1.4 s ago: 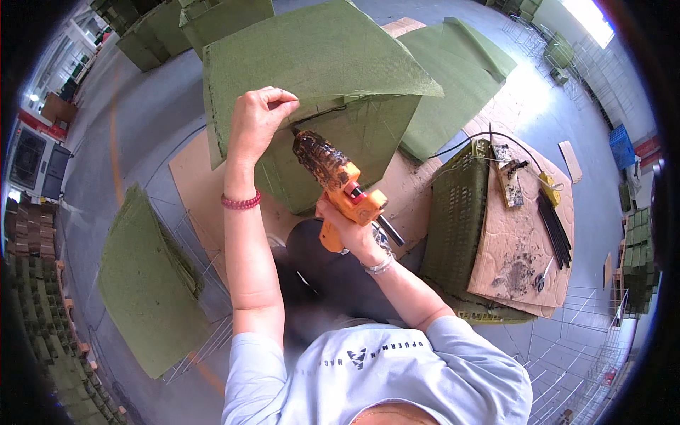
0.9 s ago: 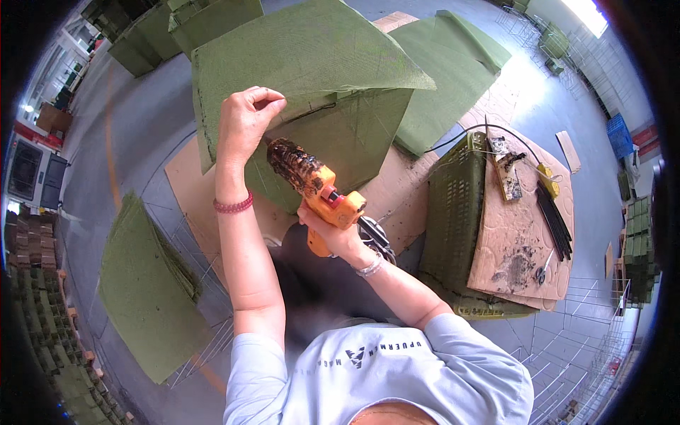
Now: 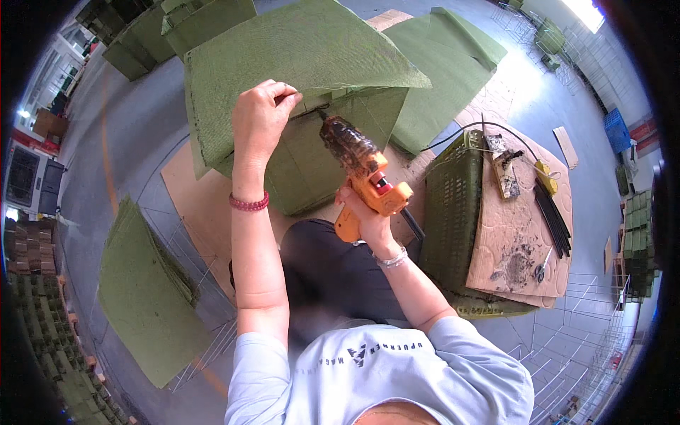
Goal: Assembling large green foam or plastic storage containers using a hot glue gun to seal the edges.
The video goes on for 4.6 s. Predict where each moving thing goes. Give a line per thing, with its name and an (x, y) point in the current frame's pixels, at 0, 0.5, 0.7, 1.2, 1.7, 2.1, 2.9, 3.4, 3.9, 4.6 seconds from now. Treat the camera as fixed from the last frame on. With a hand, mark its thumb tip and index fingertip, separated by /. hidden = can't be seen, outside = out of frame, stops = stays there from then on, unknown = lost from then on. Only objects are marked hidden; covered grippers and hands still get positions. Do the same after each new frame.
orange hot glue gun: (363, 170) (361, 168) (362, 167) (378, 163) (376, 163) (383, 160) (391, 159) (384, 162) (378, 161) (367, 164)
left hand: (297, 96)/(289, 95) (300, 95)/(293, 94) (305, 91)/(298, 91) (313, 87)/(306, 87) (320, 85)/(315, 85) (320, 85)/(315, 85) unknown
right hand: (343, 190)/(346, 183) (342, 191)/(346, 183) (342, 190)/(345, 183) (356, 184)/(361, 175) (357, 184)/(361, 176) (363, 181)/(368, 172) (369, 179)/(376, 169) (363, 184)/(368, 175) (357, 186)/(363, 176) (349, 192)/(352, 181)

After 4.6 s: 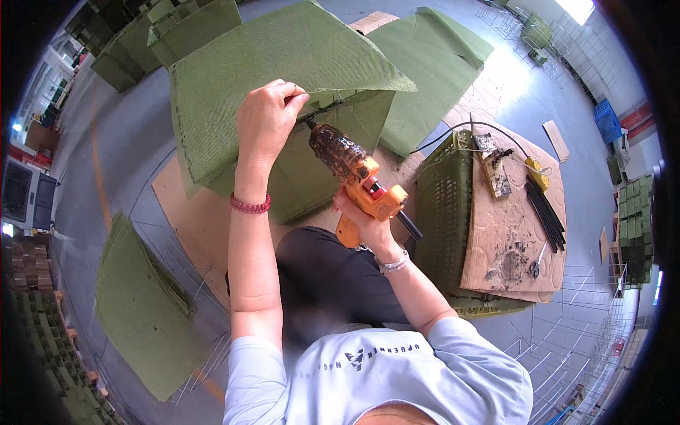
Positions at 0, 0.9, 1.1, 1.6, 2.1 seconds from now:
orange hot glue gun: (356, 172) (392, 159) (392, 159) (392, 158) (378, 165)
right hand: (338, 201)/(341, 190) (370, 180)/(373, 169) (370, 181)/(373, 169) (369, 182)/(373, 170) (358, 188)/(361, 178)

